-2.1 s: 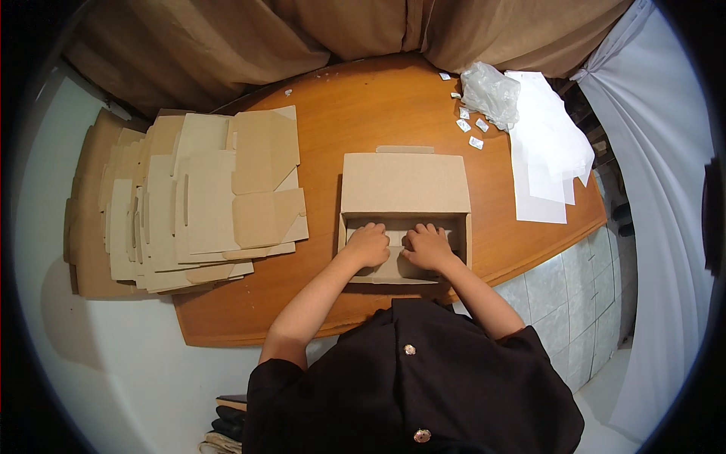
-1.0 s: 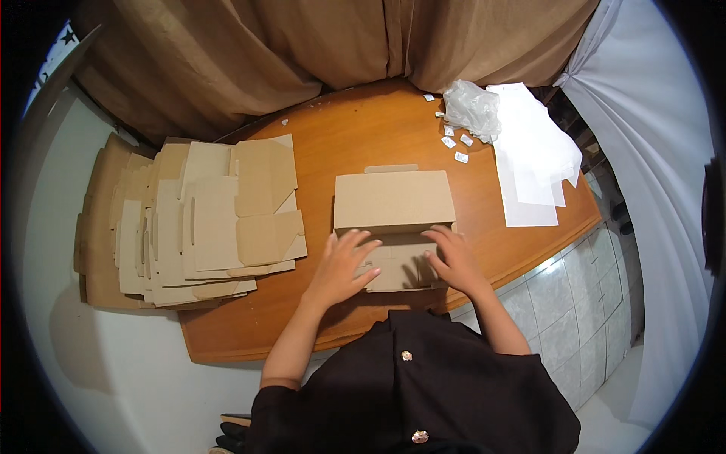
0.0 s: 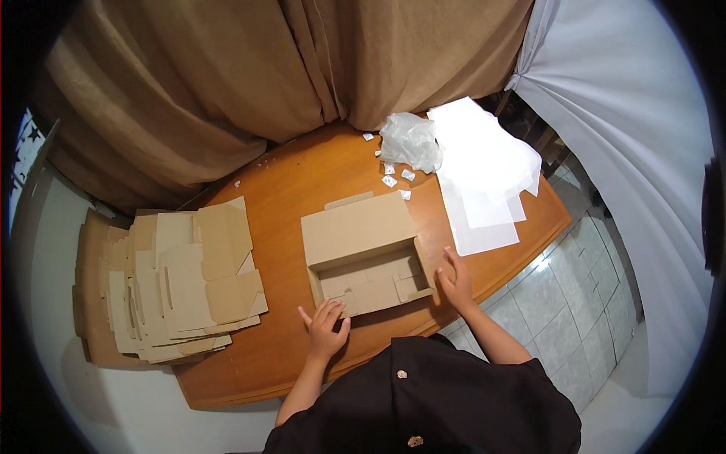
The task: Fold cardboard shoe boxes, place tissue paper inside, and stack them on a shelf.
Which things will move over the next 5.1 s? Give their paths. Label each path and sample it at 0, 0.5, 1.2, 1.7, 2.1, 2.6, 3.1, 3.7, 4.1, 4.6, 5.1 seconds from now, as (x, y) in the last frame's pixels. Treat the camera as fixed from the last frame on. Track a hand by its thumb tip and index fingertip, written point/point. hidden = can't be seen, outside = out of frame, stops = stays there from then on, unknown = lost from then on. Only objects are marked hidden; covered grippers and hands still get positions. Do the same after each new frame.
white tissue paper sheet: (473, 199) (475, 220) (487, 236) (538, 267) (475, 227) (360, 225) (368, 254) (371, 263) (366, 260) (368, 265) (375, 274)
left hand: (346, 319)/(344, 308) (381, 300)/(382, 294) (470, 286)/(476, 269) (503, 264)/(507, 260) (416, 224)/(416, 222) (264, 195)/(266, 195) (302, 197)/(298, 202) (395, 292)/(408, 277) (388, 295)/(401, 283) (369, 297)/(369, 287) (368, 295)/(369, 295)
right hand: (439, 273)/(443, 254) (458, 306)/(461, 270) (495, 293)/(492, 284) (542, 263)/(559, 246) (499, 268)/(499, 246) (435, 276)/(434, 276) (417, 271)/(425, 276) (432, 274)/(437, 267) (448, 280)/(451, 275) (437, 266)/(436, 263) (432, 232)/(431, 227)

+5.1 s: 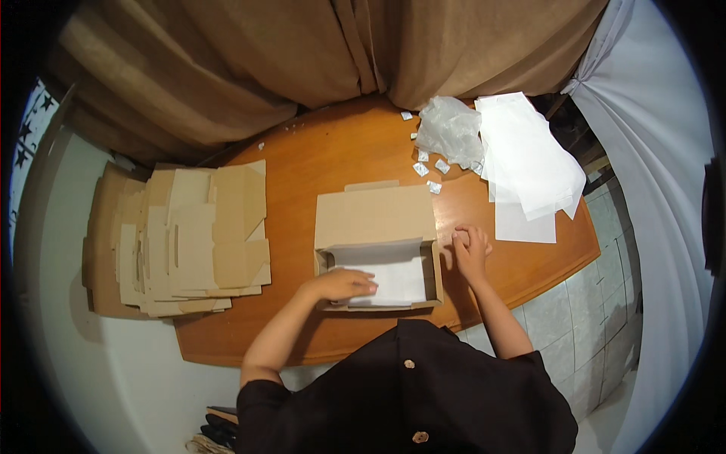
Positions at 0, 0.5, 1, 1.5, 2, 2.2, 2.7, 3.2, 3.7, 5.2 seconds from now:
brown cardboard shoe box: (377, 246) (377, 246) (377, 246) (377, 246) (377, 246) (377, 246) (376, 245) (376, 242) (376, 273) (361, 285)
white tissue paper sheet: (383, 275) (384, 276) (385, 274) (372, 285) (374, 288) (376, 287) (367, 293) (367, 293) hidden hidden
small white silica gel packet: (433, 187) (436, 192) (425, 227) (411, 249) (398, 270) (401, 267) (379, 279) (379, 279) hidden hidden
left hand: (374, 290)/(376, 288) (367, 291)/(365, 290) (361, 270)/(360, 270) (351, 292)/(351, 281) (366, 298)/(370, 280) (365, 300)/(363, 297) (365, 263)/(368, 255) (341, 310)/(338, 300) (343, 308)/(322, 291) (351, 328)/(335, 302)
right hand: (456, 237)/(457, 231) (437, 198)/(440, 193) (429, 231)/(435, 227) (408, 280)/(410, 280) (409, 275)/(412, 271) (410, 274)/(415, 270) (386, 272)/(382, 258) (440, 209)/(459, 192) (411, 290)/(458, 253) (413, 294)/(419, 277)

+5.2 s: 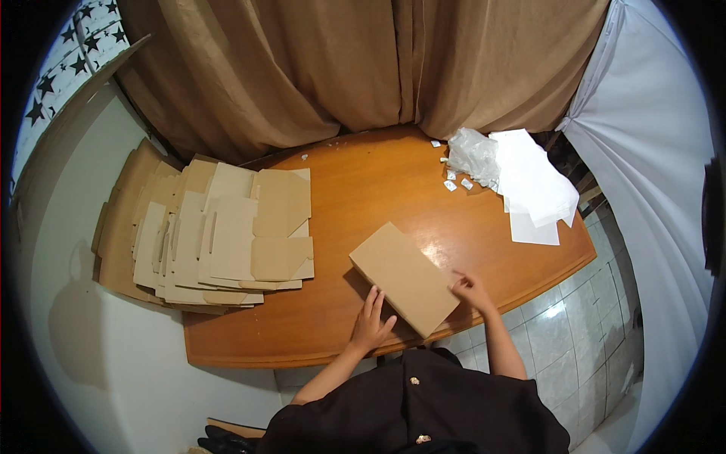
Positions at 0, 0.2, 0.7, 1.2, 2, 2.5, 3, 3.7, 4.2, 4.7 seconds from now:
brown cardboard shoe box: (405, 278) (398, 286) (391, 366) hidden hidden hidden hidden hidden hidden hidden
left hand: (395, 318)/(382, 293) (394, 318)/(364, 297) (401, 411)/(345, 388) unknown
right hand: (450, 287)/(452, 275) (431, 315)/(435, 289) (445, 397)/(455, 337) outside unknown

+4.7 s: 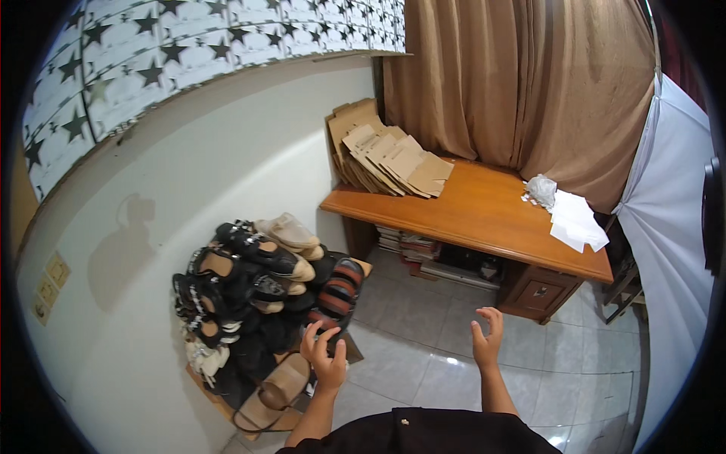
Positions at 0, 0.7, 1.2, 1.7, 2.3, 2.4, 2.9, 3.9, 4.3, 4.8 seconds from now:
brown cardboard shoe box: (417, 167) (417, 167) (417, 167) (428, 160) (482, 176) (482, 181) (482, 189) (494, 175) (477, 191) (475, 193)
left hand: (343, 343)/(339, 333) (432, 262)/(429, 261) (439, 217)/(434, 203) (433, 200)/(435, 197) (449, 210)/(447, 209) (444, 211)/(441, 210) (444, 212)/(439, 213) (451, 194)/(455, 203) (420, 211)/(430, 209) (437, 201)/(447, 203)
right hand: (474, 326)/(479, 315) (502, 267)/(504, 262) (482, 251)/(488, 244) (493, 237)/(495, 233) (514, 223)/(518, 220) (520, 227)/(527, 226) (520, 232)/(524, 235) (541, 209)/(534, 209) (510, 212)/(505, 213) (503, 214)/(498, 215)

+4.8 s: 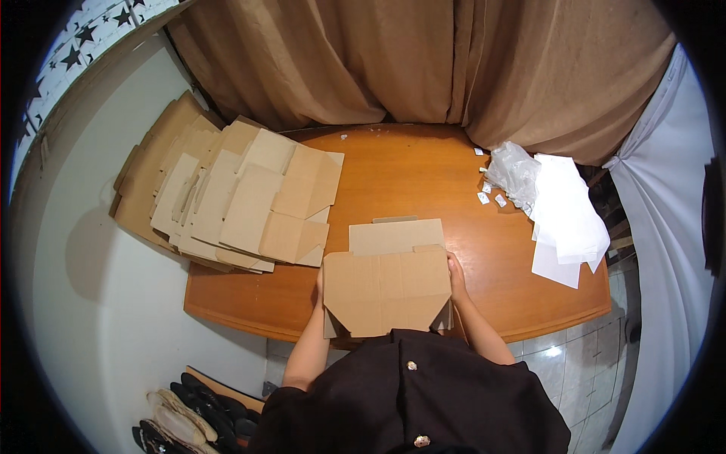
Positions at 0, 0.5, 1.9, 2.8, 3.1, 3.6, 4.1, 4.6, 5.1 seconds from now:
brown cardboard shoe box: (386, 281) (403, 274) (413, 266) stops
left hand: (325, 261)/(345, 256) (335, 218)/(351, 218) (381, 285)/(366, 254) (376, 295)/(374, 272) (379, 291)/(377, 275) (365, 244)/(358, 226) (381, 266)/(368, 231) (385, 262)/(361, 233) (360, 239)/(368, 242)
right hand: (448, 262)/(439, 253) (461, 230)/(449, 240) (482, 263)/(488, 236) (455, 262)/(465, 245) (462, 263)/(470, 248) (463, 254)/(468, 237) (459, 250)/(457, 238) (445, 263)/(464, 238) (472, 248)/(470, 250)

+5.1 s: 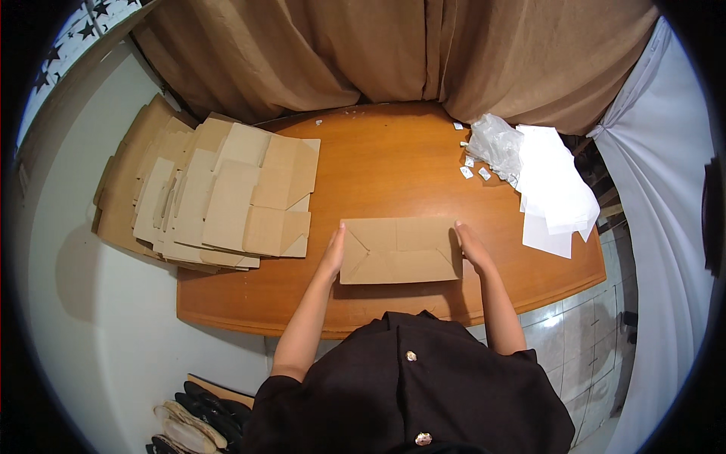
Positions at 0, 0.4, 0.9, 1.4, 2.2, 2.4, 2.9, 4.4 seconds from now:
brown cardboard shoe box: (400, 250) (413, 218) (411, 244) (412, 245) (410, 247) (411, 242) (415, 250) (466, 235)
left hand: (341, 225)/(350, 227) (353, 248)/(335, 223) (368, 305)/(367, 293) (366, 305)/(365, 300) (353, 286)/(351, 264) (361, 280)/(362, 258) (413, 298)/(412, 269) (440, 300)/(437, 288)
right hand: (457, 224)/(455, 226) (483, 243)/(484, 247) (461, 297)/(462, 289) (479, 284)/(475, 276) (464, 293)/(473, 269) (468, 275)/(477, 245) (408, 288)/(423, 258) (506, 275)/(511, 248)

